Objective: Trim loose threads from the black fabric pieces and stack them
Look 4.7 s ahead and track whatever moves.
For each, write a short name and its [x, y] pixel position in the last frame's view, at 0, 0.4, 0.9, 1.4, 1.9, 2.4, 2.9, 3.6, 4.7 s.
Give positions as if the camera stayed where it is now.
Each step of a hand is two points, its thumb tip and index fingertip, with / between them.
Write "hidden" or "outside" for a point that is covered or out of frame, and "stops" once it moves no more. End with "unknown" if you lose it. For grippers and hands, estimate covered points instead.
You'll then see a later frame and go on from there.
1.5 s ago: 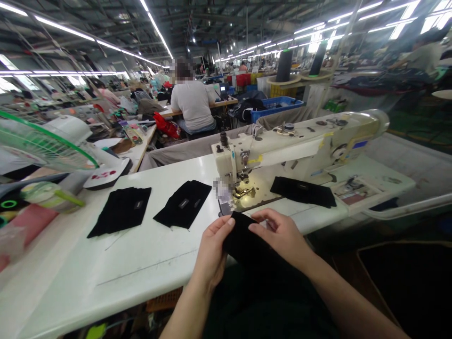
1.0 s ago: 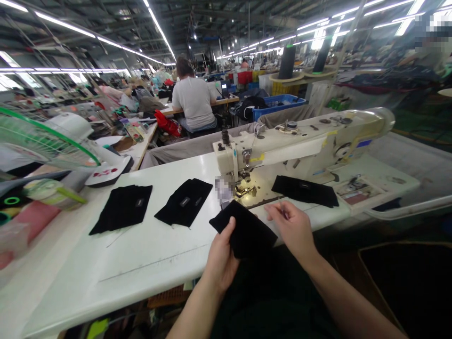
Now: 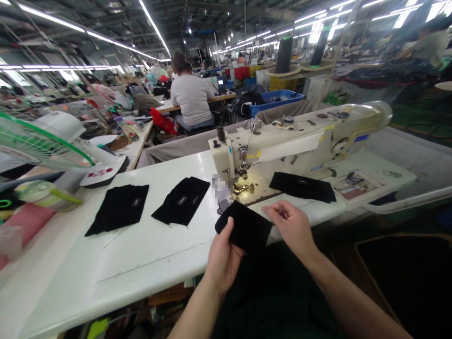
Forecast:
black fabric piece with label: [245, 227] [236, 224] [237, 223] [237, 223] [234, 223] [237, 222] [230, 220] stops
thread snips: [282, 213] [285, 206] [285, 211] [276, 222] [281, 216] [280, 213] [269, 231] [267, 219] [263, 215]
left hand: [236, 218]/[239, 211] [225, 215]/[227, 207] [225, 214]/[228, 206] [224, 214]/[229, 206] [223, 215]/[228, 208] [249, 228]/[243, 215] [243, 224]/[238, 214] [243, 225]/[233, 212] [244, 225]/[233, 213]
right hand: [264, 207]/[271, 218] [267, 204]/[272, 216] [270, 209]/[275, 221] [260, 225]/[267, 234] [264, 216]/[264, 221] [270, 209]/[270, 219] [263, 215]/[259, 223] [263, 213]/[264, 219] [257, 216]/[261, 215]

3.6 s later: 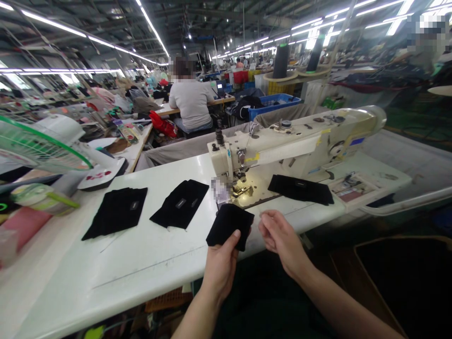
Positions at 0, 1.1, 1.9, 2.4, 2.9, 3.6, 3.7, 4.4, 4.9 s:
thread snips: [266, 222] [262, 218] [264, 216] [267, 225] [282, 215] [269, 224] stops
left hand: [241, 228]/[232, 215] [242, 229]/[232, 216] [245, 230]/[236, 218] [246, 233]/[236, 220] [251, 234]/[247, 222] [248, 232]/[244, 222] [249, 232]/[245, 223] [253, 236]/[249, 224] [249, 237]/[248, 226]
right hand: [261, 216]/[262, 222] [256, 219]/[260, 218] [259, 216]/[262, 216] [261, 222]/[256, 220] [272, 209]/[272, 215] [262, 224]/[260, 218] [261, 223]/[259, 218] [260, 217]/[262, 221] [263, 222]/[256, 217]

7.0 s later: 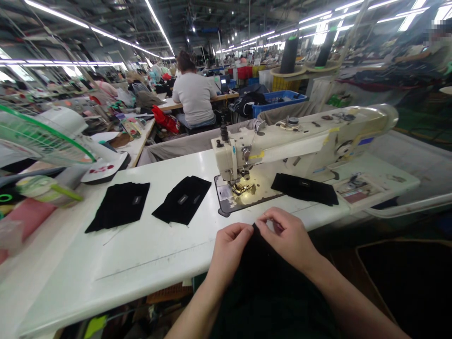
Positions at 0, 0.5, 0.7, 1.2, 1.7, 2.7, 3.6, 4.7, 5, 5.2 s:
black fabric piece with label: [257, 252] [260, 250] [261, 252] [255, 246] [255, 249] [251, 247] [253, 249] [257, 244] [261, 234] [291, 205]
thread snips: [272, 225] [282, 216] [274, 218] [270, 215] [268, 227] [271, 222] [268, 226] [276, 227] [296, 224] [323, 189]
left hand: [254, 227]/[258, 234] [257, 228]/[260, 238] [260, 229]/[263, 237] [252, 223]/[254, 230] [254, 225]/[256, 229] [251, 223]/[252, 231] [254, 225]/[257, 231] [256, 222]/[256, 229] [245, 209]/[245, 208] [255, 204]/[251, 193]
right hand: [262, 220]/[264, 227] [269, 210]/[271, 223] [260, 220]/[263, 227] [266, 216]/[260, 212] [262, 222]/[254, 211] [266, 221]/[263, 215] [261, 224]/[258, 223] [261, 235]/[262, 235] [281, 231]/[284, 235] [307, 191]/[306, 196]

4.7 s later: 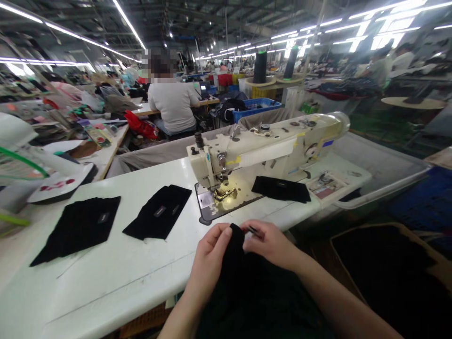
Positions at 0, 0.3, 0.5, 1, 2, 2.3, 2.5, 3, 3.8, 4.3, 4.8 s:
black fabric piece with label: [235, 252] [240, 241] [270, 207] [272, 189] [282, 191] stops
black fabric piece with label: [158, 212] [158, 212] [158, 212] [163, 214] [164, 204] [192, 232] [196, 241] [199, 240] [201, 241] [202, 239] [208, 236]
thread snips: [255, 232] [274, 226] [295, 190] [293, 192] [242, 236] [234, 219] [235, 221] [245, 213] [247, 210] [251, 207] [248, 216]
left hand: [234, 229]/[236, 237] [224, 217]/[225, 216] [232, 212]/[230, 200] [151, 216]/[152, 207] [152, 202]/[151, 205] [179, 230]/[177, 218] [174, 228]/[176, 218] [174, 232]/[173, 227] [174, 231]/[174, 229] [174, 230]/[174, 231] [182, 229]/[184, 230]
right hand: [240, 242]/[242, 241] [261, 234]/[264, 238] [281, 194]/[282, 198] [279, 192]/[277, 193] [224, 238]/[221, 230] [214, 228]/[216, 224] [219, 234]/[221, 231] [229, 223]/[230, 217] [232, 221]/[232, 214] [236, 215]/[235, 212] [237, 215]/[237, 209]

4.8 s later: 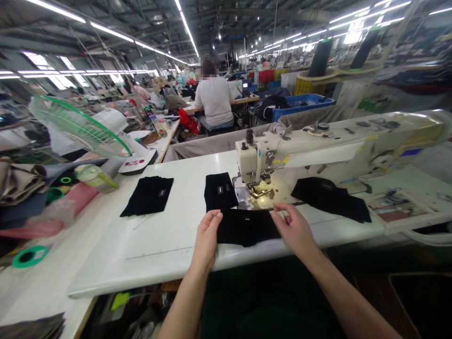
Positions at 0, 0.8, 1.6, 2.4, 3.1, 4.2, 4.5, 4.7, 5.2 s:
black fabric piece with label: [246, 226] [252, 230] [257, 233] [256, 241] [258, 247] [259, 242] stops
thread snips: [286, 217] [274, 212] hidden hidden [282, 222] stops
left hand: [222, 213]/[222, 215] [261, 217]/[266, 211] [257, 222]/[259, 220] [261, 216]/[261, 220] [265, 219]/[264, 222] [262, 218]/[263, 216] [263, 220]/[264, 217] [267, 222]/[267, 220] [265, 219]/[265, 217]
right hand: [274, 212]/[273, 207] [270, 212]/[268, 212] [269, 208]/[264, 210] [280, 208]/[270, 208] [268, 219]/[266, 218] [273, 219]/[267, 210] stops

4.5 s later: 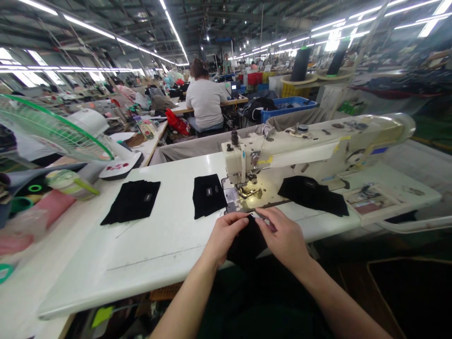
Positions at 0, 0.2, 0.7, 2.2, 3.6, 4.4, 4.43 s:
thread snips: [265, 220] [264, 221] [266, 221] [267, 218] [263, 224] [275, 214] [275, 214]
left hand: [251, 220]/[252, 217] [254, 222]/[255, 220] [252, 219]/[252, 217] [252, 220]/[250, 218] [251, 223]/[254, 218] [231, 223]/[235, 221] [232, 223]/[235, 221]

